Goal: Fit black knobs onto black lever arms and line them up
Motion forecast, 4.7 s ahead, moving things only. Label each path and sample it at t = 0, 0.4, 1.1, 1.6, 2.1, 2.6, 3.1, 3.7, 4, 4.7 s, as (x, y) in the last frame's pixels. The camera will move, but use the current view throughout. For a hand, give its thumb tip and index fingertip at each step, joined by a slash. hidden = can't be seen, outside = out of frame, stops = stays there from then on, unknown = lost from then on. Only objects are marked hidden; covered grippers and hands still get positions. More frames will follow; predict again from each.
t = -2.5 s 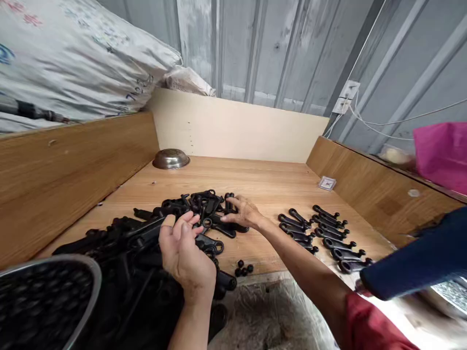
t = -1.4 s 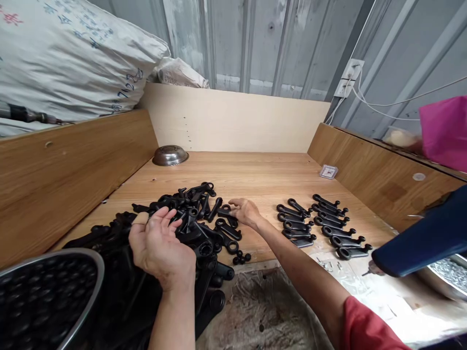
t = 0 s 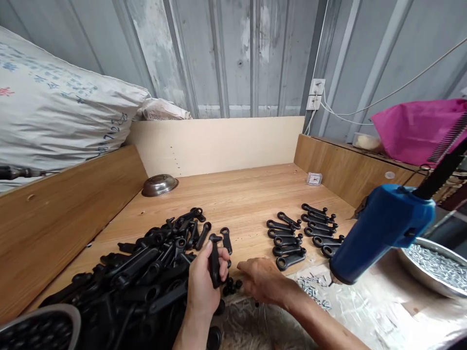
black lever arm: (215, 261) (231, 262) (240, 259) (239, 266) (246, 260) (250, 259) (253, 258) (248, 259) (252, 258) (226, 255)
small black knob: hidden (250, 259) (256, 250) (261, 253) (256, 254) (259, 255) (261, 254) (258, 254) (260, 258) (261, 273)
left hand: (216, 242)/(221, 252) (231, 244)/(240, 260) (242, 250)/(239, 246) (240, 247)/(240, 246) (245, 255)/(242, 249) (246, 263)/(246, 243) (251, 261)/(250, 244) (245, 259)/(243, 246) (250, 256)/(249, 247) (226, 241)/(233, 261)
right hand: (246, 289)/(240, 284) (247, 267)/(243, 264) (259, 253)/(251, 248) (263, 251)/(259, 251) (258, 246)/(253, 253) (262, 245)/(259, 258) (261, 242)/(263, 265) (260, 245)/(259, 266) (258, 249)/(258, 261) (255, 249)/(253, 250)

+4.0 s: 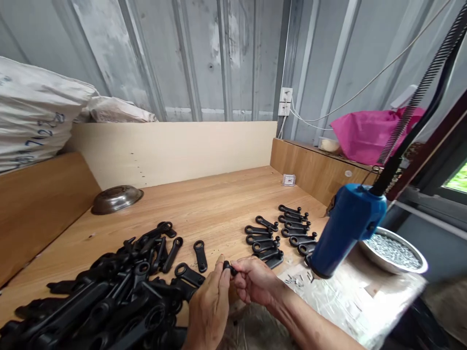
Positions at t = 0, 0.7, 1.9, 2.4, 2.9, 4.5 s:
black lever arm: (226, 271) (195, 275) hidden hidden hidden (266, 218)
small black knob: (233, 270) (237, 286) hidden hidden hidden hidden
left hand: (223, 270)/(223, 259) (193, 259)/(203, 279) unknown
right hand: (231, 261)/(233, 273) (229, 260)/(228, 261) (229, 281)/(223, 276) (233, 271)/(226, 275) (234, 268)/(228, 271) (258, 220)/(260, 220)

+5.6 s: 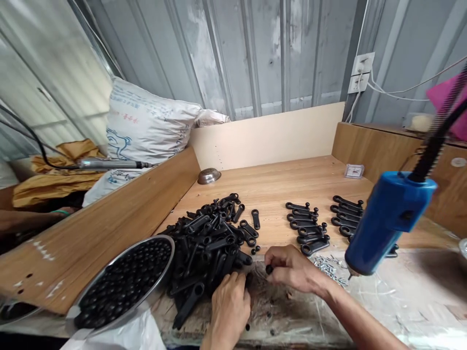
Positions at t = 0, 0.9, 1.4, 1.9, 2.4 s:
black lever arm: hidden hidden (242, 304) (236, 291) (262, 300)
small black knob: (269, 269) (274, 292) (278, 314) (245, 288) (277, 300)

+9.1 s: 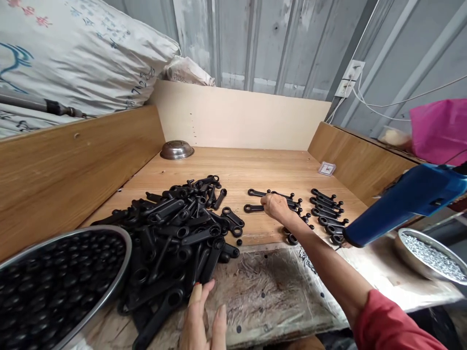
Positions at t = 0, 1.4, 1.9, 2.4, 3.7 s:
black lever arm: hidden outside (227, 343) (231, 326) (279, 340)
small black knob: (239, 242) (239, 242) (240, 244) (265, 264) (298, 323)
right hand: (267, 205)/(263, 208) (221, 321)/(223, 335) (244, 249)/(240, 246) (265, 267)/(253, 262) (297, 310)/(283, 325)

